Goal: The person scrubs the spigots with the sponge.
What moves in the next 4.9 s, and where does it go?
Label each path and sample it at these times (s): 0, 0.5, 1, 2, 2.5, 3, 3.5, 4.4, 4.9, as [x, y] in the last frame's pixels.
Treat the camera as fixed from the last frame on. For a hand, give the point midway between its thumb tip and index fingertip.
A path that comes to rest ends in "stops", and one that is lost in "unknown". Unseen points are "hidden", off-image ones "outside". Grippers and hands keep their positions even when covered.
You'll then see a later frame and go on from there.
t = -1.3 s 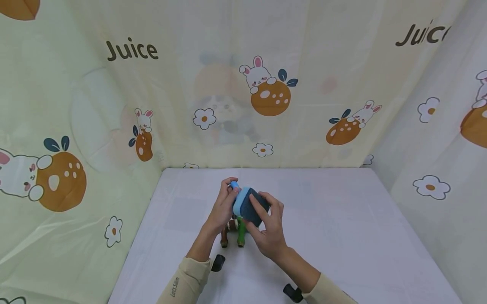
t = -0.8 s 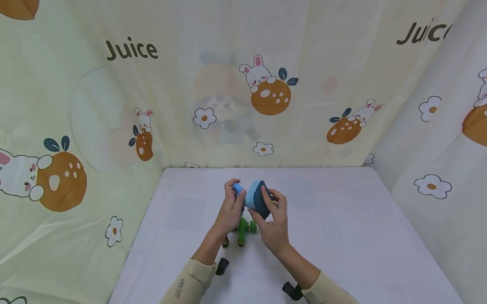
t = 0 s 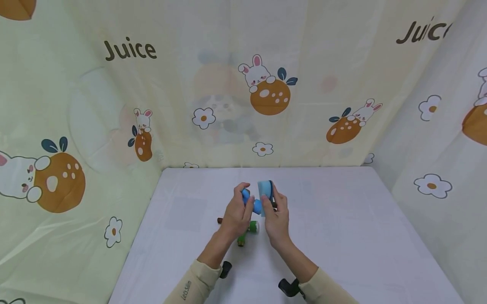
blue sponge with dark scouring side: [266, 197] [268, 196] [268, 195] [246, 208] [250, 204] [252, 203] [254, 206] [256, 212] [255, 213]
blue spigot: [250, 201] [252, 201] [252, 207] [231, 189] [233, 188] [234, 189] [237, 190] [242, 193] [244, 193]
left hand: [259, 189] [266, 195] [268, 202] [244, 179] [245, 182] [246, 183] [248, 185] [248, 183] [252, 183]
right hand: [274, 188] [278, 188] [279, 186] [250, 205] [256, 202] [256, 201] [258, 203] [265, 201] [265, 202]

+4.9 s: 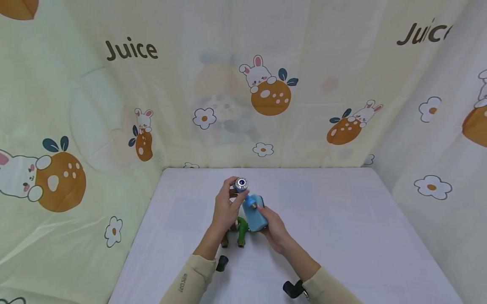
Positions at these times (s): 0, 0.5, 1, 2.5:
blue sponge with dark scouring side: [256, 214] [272, 205] [290, 203] [295, 206]
blue spigot: [244, 193] [250, 202] [267, 222] [269, 230]
left hand: [253, 184] [264, 196] [283, 215] [272, 207]
right hand: [265, 202] [280, 198] [295, 199] [300, 201]

